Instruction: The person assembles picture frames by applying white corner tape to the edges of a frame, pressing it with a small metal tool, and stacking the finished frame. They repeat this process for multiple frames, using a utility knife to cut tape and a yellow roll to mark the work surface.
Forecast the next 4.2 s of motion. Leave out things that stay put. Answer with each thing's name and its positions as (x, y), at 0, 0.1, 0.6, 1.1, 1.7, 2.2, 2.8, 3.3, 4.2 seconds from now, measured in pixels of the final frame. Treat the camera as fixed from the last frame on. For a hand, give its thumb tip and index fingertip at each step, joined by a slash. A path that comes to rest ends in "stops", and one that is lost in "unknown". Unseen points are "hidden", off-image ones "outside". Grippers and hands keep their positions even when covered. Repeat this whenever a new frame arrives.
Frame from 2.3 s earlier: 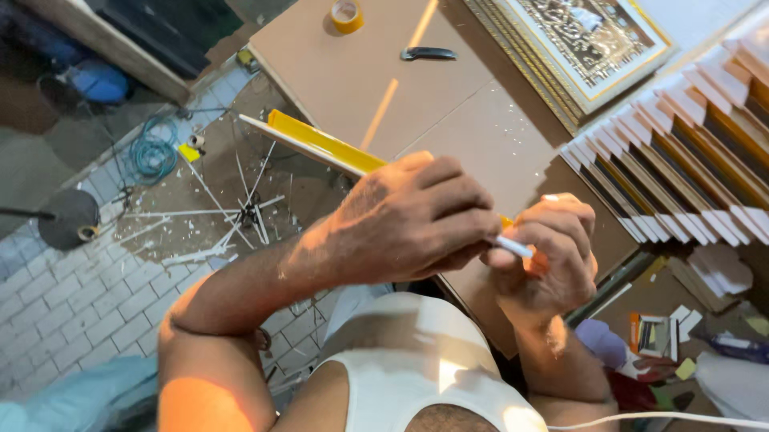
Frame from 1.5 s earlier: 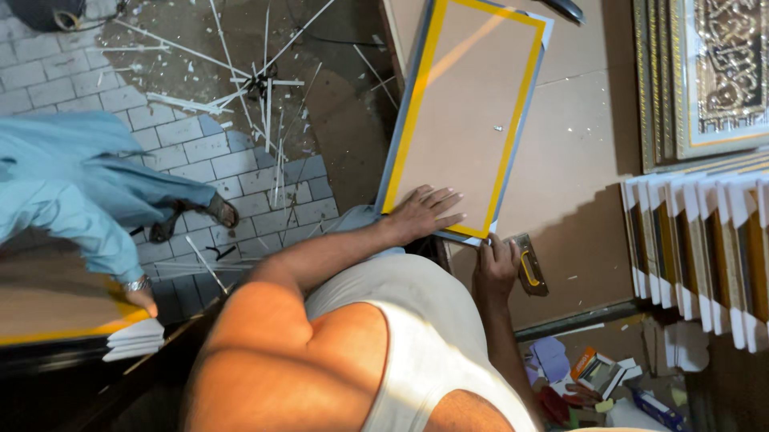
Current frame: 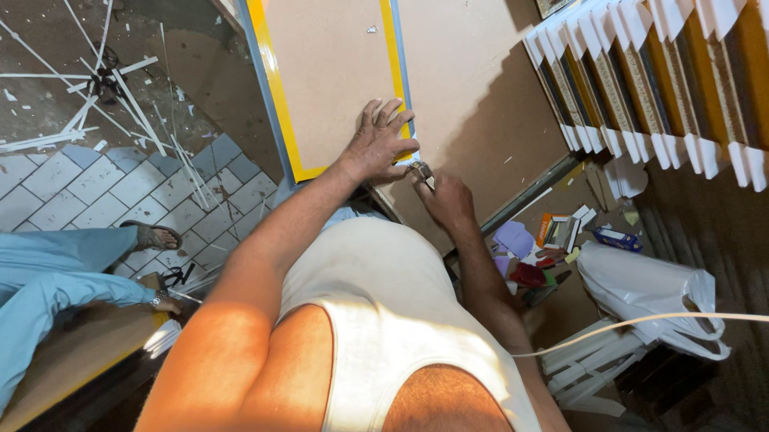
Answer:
calligraphy picture frame with white corners: (330, 60) (331, 61) (330, 53) (332, 37) (352, 27) (405, 24) (411, 23) (385, 12) (305, 49)
metal staple gun with yellow grip: (424, 175) (424, 175) (428, 177) (473, 194) stops
white paper corner protector: (411, 158) (412, 159) (414, 159) (447, 36) stops
white paper corner protector: hidden hidden hidden hidden (547, 251) (557, 237) (520, 153) (513, 158) (416, 159)
left hand: (406, 170)/(410, 152) (407, 171)/(411, 152) (410, 173)/(417, 135) (294, 77)/(253, 32) (375, 41)/(346, 39) (476, 161)/(490, 141) (502, 133)/(527, 110) (473, 144)/(495, 135) (319, 127)/(353, 111)
right hand: (412, 180)/(432, 188) (411, 177)/(428, 184) (414, 177)/(433, 183) (392, 182)/(400, 158) (507, 232)/(520, 240) (543, 241)/(551, 241) (476, 149)/(486, 151) (482, 156)/(498, 158) (407, 176)/(408, 167)

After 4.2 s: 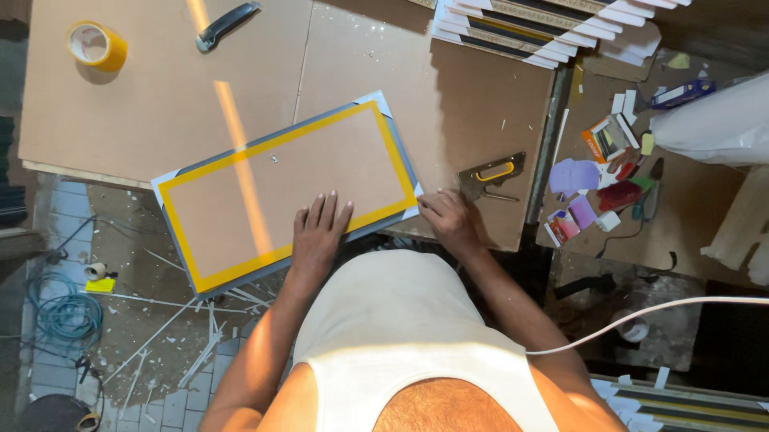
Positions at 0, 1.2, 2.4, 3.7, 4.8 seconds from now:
calligraphy picture frame with white corners: (288, 192) (280, 193) (271, 193) (347, 197) (217, 284)
metal staple gun with yellow grip: (493, 175) (446, 209) (483, 178) stops
white paper corner protector: (415, 203) (418, 194) hidden (59, 294) (59, 294)
white paper corner protector: hidden hidden hidden (593, 135) (455, 180)
left hand: (337, 229)/(350, 201) (417, 209)/(416, 191) (169, 246)/(131, 232) (378, 200)/(333, 195) (427, 215)/(431, 176)
right hand: (425, 212)/(420, 205) (437, 215)/(450, 213) (399, 212)/(398, 198) (610, 139)/(613, 135) (452, 166)/(484, 151)

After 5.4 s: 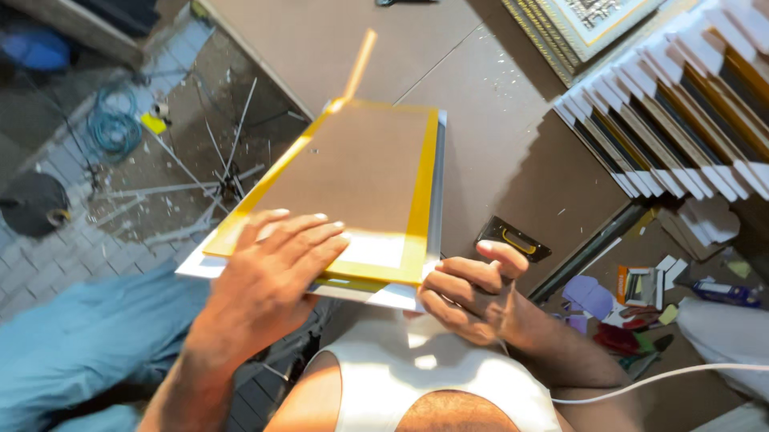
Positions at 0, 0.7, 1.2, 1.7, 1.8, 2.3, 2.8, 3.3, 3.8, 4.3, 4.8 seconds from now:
calligraphy picture frame with white corners: (348, 192) (360, 131) (371, 145) (379, 141) (377, 141) (380, 136) (403, 142) outside outside outside outside
metal staple gun with yellow grip: (514, 240) (514, 240) (502, 244) (473, 236) (469, 235) (485, 238) (527, 240) stops
white paper corner protector: (402, 296) (438, 216) (449, 218) (455, 217) (454, 216) (456, 217) hidden hidden hidden hidden hidden
left hand: (318, 277)/(344, 235) (429, 239)/(446, 209) (447, 230)/(449, 211) (454, 229)/(453, 213) (455, 227)/(454, 212) (440, 215)/(439, 181) (382, 187)/(377, 173) (426, 206)/(431, 186) (417, 145)/(429, 119) (476, 89)/(493, 62) outside
right hand: (409, 300)/(428, 294) (443, 231)/(439, 219) (492, 264)/(508, 245) (463, 239)/(483, 249) (460, 239)/(478, 244) (471, 240)/(492, 233) (459, 230)/(461, 206) outside/(733, 226) outside outside outside

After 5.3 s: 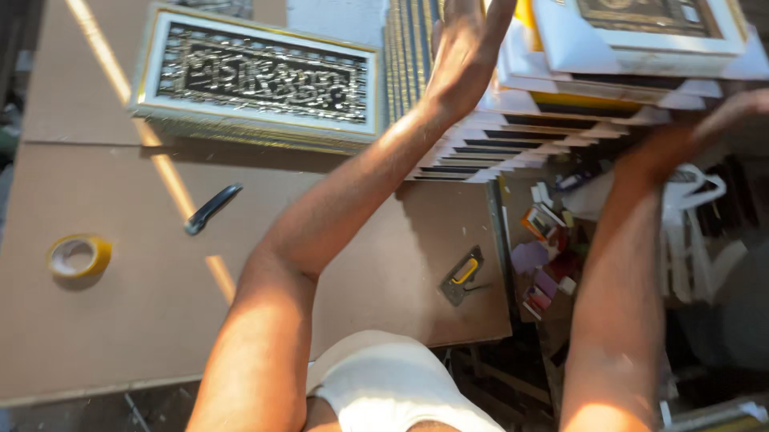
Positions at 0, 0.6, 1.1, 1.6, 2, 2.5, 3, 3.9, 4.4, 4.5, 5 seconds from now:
calligraphy picture frame with white corners: (643, 22) (605, 13) (605, 13) hidden hidden hidden hidden hidden hidden hidden hidden
calligraphy picture frame with brown backing: (262, 74) (263, 76) (252, 157) (283, 182) (328, 234) (320, 274) (308, 270) (274, 311) stops
yellow tape roll: (79, 256) (79, 256) (79, 256) (79, 256) (79, 256) (64, 250) (174, 332) (368, 338) (388, 337) (390, 356) (391, 345)
left hand: (500, 12)/outside (281, 101)/(239, 146) (254, 197)/(256, 189) (274, 284)/(279, 274) (80, 283)/(36, 267) (70, 237)/(67, 223) (179, 340)/(149, 340) (384, 353)/(363, 345) (404, 345)/(374, 336) (405, 352)/(374, 344) (428, 353)/(394, 352)
right hand: (768, 91)/(744, 62) (475, 321)/(471, 321) (438, 291)/(441, 287) (355, 219)/(356, 208) (347, 265)/(357, 244) (356, 304)/(341, 294) (370, 249)/(381, 213) (373, 350)/(360, 337) (387, 316)/(387, 313) (386, 275)/(387, 275) (422, 356)/(400, 339)

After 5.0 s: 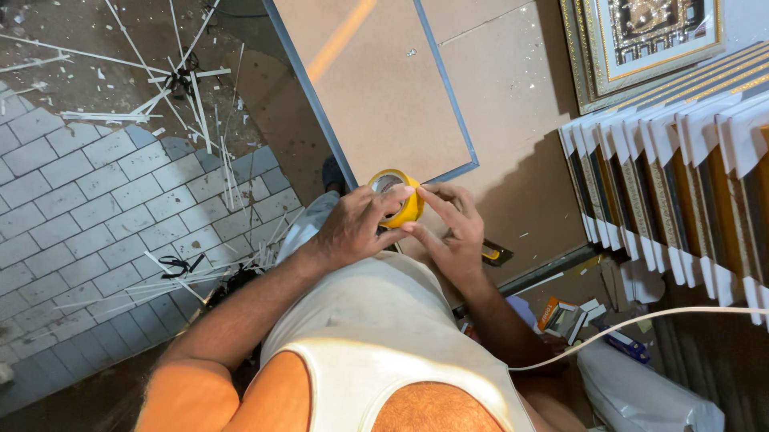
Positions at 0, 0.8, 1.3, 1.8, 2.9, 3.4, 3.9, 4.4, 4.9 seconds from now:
yellow tape roll: (394, 199) (401, 207) (344, 222) (352, 217) (353, 211) (339, 196) stops
black utility knife: outside outside outside outside outside outside outside outside (377, 187)
strip of yellow tape: hidden hidden (414, 196) (416, 190) (408, 191) (405, 175) (408, 176) (410, 178) (416, 170)
left hand: (411, 233)/(407, 189) (415, 245)/(415, 189) (366, 221)/(364, 208) (371, 208)/(366, 211) (368, 199)/(364, 203) (356, 180)/(352, 183) stops
right hand: (407, 227)/(421, 191) (425, 218)/(431, 213) (474, 166)/(475, 166) (468, 155)/(471, 155) (427, 174)/(438, 149) (446, 165)/(477, 124) outside outside (368, 196)/(377, 180)

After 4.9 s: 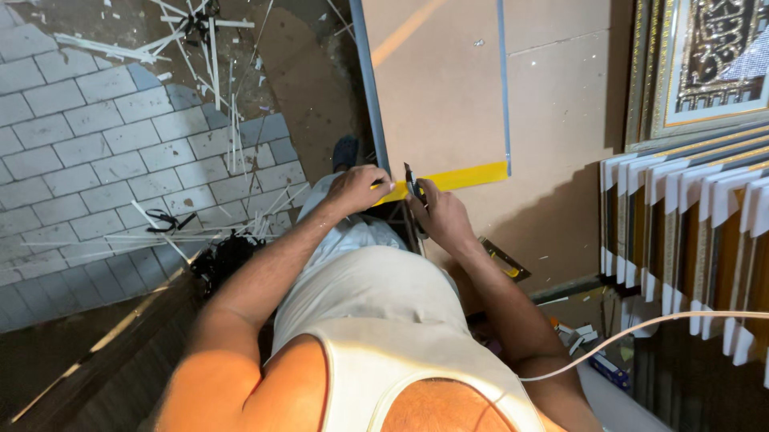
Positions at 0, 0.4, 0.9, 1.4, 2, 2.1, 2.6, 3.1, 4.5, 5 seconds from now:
calligraphy picture frame with brown backing: (435, 66) (435, 66) (435, 66) (435, 66) (435, 66) (435, 66) (435, 66) (442, 81) stops
yellow tape roll: (373, 188) (372, 189) (356, 178) (398, 148) (389, 158) (390, 158) (393, 159) (418, 190) outside outside
black utility knife: (415, 188) (406, 198) (534, 182) (540, 199) (540, 199) (540, 199) (540, 199) (540, 199) (540, 199) hidden
strip of yellow tape: (457, 179) (452, 179) (452, 179) (457, 175) (453, 177) (443, 182) (478, 198) stops
left hand: (396, 184)/(391, 181) (394, 181)/(392, 178) (376, 184)/(367, 163) (428, 185)/(424, 152) (402, 192)/(417, 168) (401, 194)/(419, 168) (403, 190)/(418, 166) (421, 221)/(436, 196) outside outside
right hand: (410, 199)/(421, 184) (397, 208)/(407, 195) (514, 185)/(530, 186) (437, 185)/(426, 166) (486, 176)/(486, 156) (450, 189)/(450, 167) (553, 166)/(561, 153) (513, 219)/(532, 216) (399, 239)/(399, 239) (417, 226)/(418, 230)

